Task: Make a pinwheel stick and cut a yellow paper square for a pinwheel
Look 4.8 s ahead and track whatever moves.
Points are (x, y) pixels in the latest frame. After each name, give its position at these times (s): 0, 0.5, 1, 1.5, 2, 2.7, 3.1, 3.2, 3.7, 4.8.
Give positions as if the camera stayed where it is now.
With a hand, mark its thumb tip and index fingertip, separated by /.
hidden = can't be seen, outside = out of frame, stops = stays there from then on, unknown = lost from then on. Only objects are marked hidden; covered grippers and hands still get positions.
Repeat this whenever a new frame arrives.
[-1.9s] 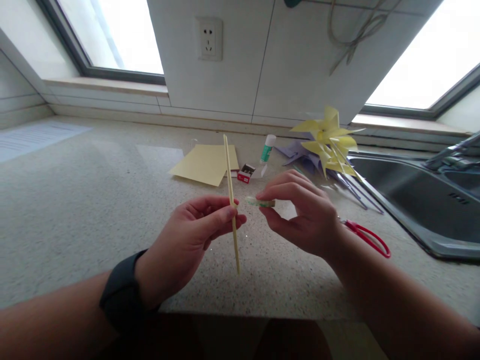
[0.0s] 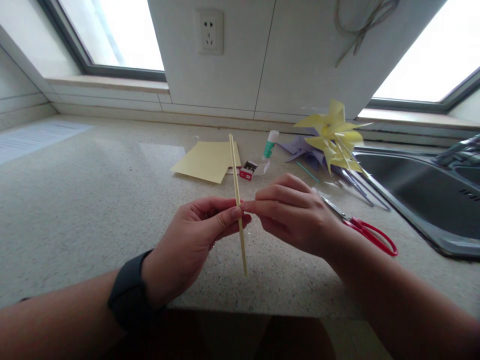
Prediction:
left hand: (245, 209)/(245, 204) (245, 208)/(249, 201) (244, 205)/(247, 201) (253, 218)/(254, 200) (248, 215)/(238, 208) (250, 212)/(247, 202) (248, 209)/(248, 199) (249, 211)/(248, 200) (248, 205)/(249, 199) (246, 206)/(244, 205)

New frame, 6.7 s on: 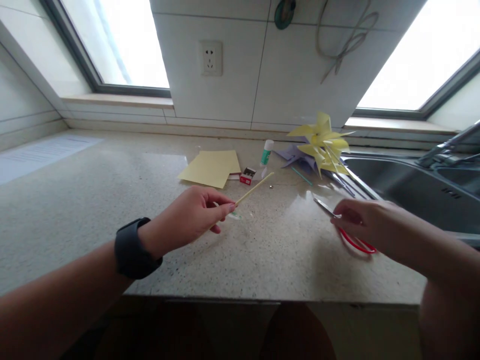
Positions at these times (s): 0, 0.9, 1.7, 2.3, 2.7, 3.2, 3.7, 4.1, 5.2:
thin pale yellow stick: (235, 204) (238, 212) (241, 214) (242, 216) (241, 215) (239, 211) (230, 196) (231, 201) (229, 200)
small clear tape roll: (233, 215) (242, 229) (247, 231) (245, 236) (241, 240) (240, 232) (256, 231) (256, 231) hidden
red-handled scissors: (345, 228) (361, 238) (293, 223) (282, 223) (278, 224) (280, 220) (307, 198) (325, 215) (333, 215)
left hand: (238, 210)/(238, 213) (240, 216)/(240, 219) (240, 216)/(241, 221) (241, 220)/(243, 222) (242, 221)/(241, 225) (239, 215)/(237, 218) (232, 201)/(231, 206) (236, 201)/(236, 207) (232, 201)/(235, 205)
right hand: (330, 221)/(339, 225) (366, 248)/(367, 251) (294, 235)/(299, 227) (287, 232)/(287, 227) (284, 232)/(287, 232) (286, 227)/(289, 228) (302, 208)/(311, 204) (327, 219)/(333, 219) (263, 199)/(265, 194)

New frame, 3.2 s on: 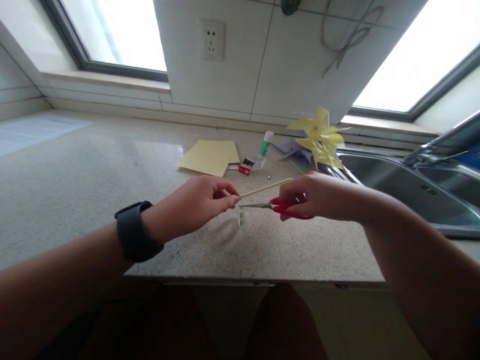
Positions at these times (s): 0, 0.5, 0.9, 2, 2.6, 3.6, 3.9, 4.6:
thin pale yellow stick: (241, 197) (232, 182) (233, 188) (232, 187) (232, 191) (229, 183) (231, 182) (233, 180)
small clear tape roll: (241, 217) (257, 216) (257, 216) hidden (257, 183) hidden hidden hidden
red-handled scissors: (281, 206) (305, 188) (319, 205) (328, 201) stops
left hand: (242, 200)/(239, 205) (234, 187)/(232, 193) (238, 188)/(238, 194) (235, 187)/(236, 192) (235, 183)/(235, 189) (232, 179)/(234, 177) (238, 188)/(235, 181) (235, 187)/(234, 183)
right hand: (285, 214)/(287, 215) (300, 197)/(308, 194) (321, 209)/(326, 209) (263, 188)/(266, 183) (265, 177)/(267, 179) (226, 180)/(231, 187) (231, 178)/(234, 184) (232, 179)/(234, 184)

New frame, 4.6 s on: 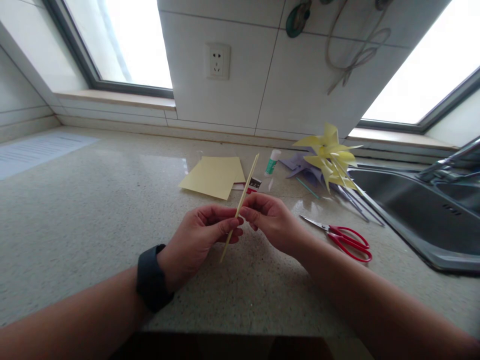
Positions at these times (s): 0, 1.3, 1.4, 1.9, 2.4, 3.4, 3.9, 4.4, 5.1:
thin pale yellow stick: (239, 209) (265, 190) (267, 190) (253, 186) (241, 222) (240, 225) (237, 220) (233, 212) (233, 212)
small clear tape roll: hidden (267, 207) (267, 207) (267, 207) (267, 207) (279, 202) (280, 196) hidden hidden
left hand: (242, 221)/(240, 215) (248, 229)/(251, 233) (249, 230)/(251, 234) (216, 191)/(217, 193) (204, 202)/(207, 205) (198, 189)/(199, 195) (198, 187)/(198, 195) (196, 185)/(197, 190) (200, 192)/(204, 185)
right hand: (238, 211)/(240, 215) (265, 185)/(264, 195) (273, 179)/(270, 186) (292, 183)/(292, 184) (282, 222)/(280, 223) (276, 206)/(274, 203) (252, 221)/(249, 221) (265, 193)/(259, 193) (273, 190)/(268, 186)

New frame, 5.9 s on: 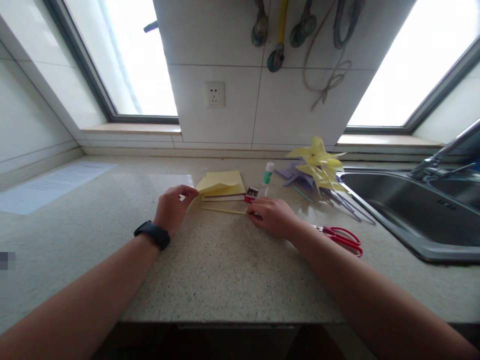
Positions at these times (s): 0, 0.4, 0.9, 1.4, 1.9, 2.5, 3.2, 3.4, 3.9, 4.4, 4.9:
thin pale yellow stick: (236, 212) (233, 213) (231, 213) (233, 211) (233, 203) (232, 210) (231, 211) (232, 207) (234, 197) (237, 211) (238, 204)
single yellow paper sheet: (216, 185) (213, 190) (194, 168) (175, 165) (173, 172) (176, 170) (177, 171) (177, 171) (176, 172) (175, 166) (193, 166)
stack of yellow paper: (229, 185) (229, 185) (229, 185) (229, 185) (229, 185) (229, 185) (229, 185) (213, 192) (219, 186) (225, 183) (225, 183)
left hand: (196, 193)/(196, 193) (200, 193)/(198, 193) (180, 180)/(178, 180) (164, 176)/(161, 177) (165, 176)/(164, 176) (166, 177)/(165, 177) (168, 177)/(167, 177) (168, 177)/(167, 178) (167, 177)/(166, 177) (165, 175)/(163, 172) (185, 181)/(184, 179)
right hand: (252, 215)/(250, 216) (250, 216)/(248, 217) (246, 216)/(243, 217) (250, 215)/(247, 216) (250, 210)/(246, 208) (248, 212)/(244, 213) (247, 213)/(243, 213) (249, 210)/(244, 210) (252, 204)/(248, 202) (253, 210)/(249, 210) (252, 202)/(251, 203)

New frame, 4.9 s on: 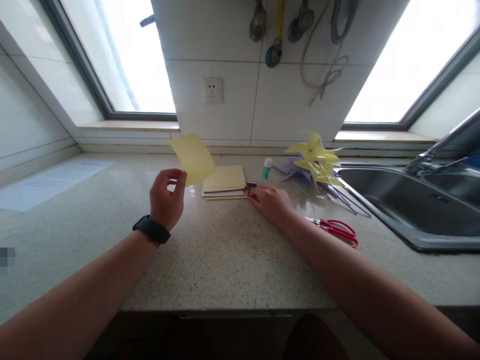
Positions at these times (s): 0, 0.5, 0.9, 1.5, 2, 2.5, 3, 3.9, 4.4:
thin pale yellow stick: (238, 198) (223, 195) stops
single yellow paper sheet: (193, 159) (255, 210) (251, 216) (249, 200) (237, 208) (246, 220) (242, 225) (248, 220) (251, 222)
left hand: (184, 176)/(184, 174) (235, 229)/(239, 229) (238, 238)/(237, 235) (223, 203)/(224, 211) (226, 203)/(230, 199) (239, 217)/(246, 213) (244, 221)/(246, 211) (248, 242)/(249, 218) (249, 234)/(249, 225)
right hand: (251, 197)/(250, 198) (267, 201)/(265, 171) (269, 222)/(261, 222) (270, 203)/(265, 199) (260, 213)/(255, 212) (257, 210)/(261, 212) (251, 203)/(252, 207) (253, 210)/(252, 201) (252, 210)/(252, 202)

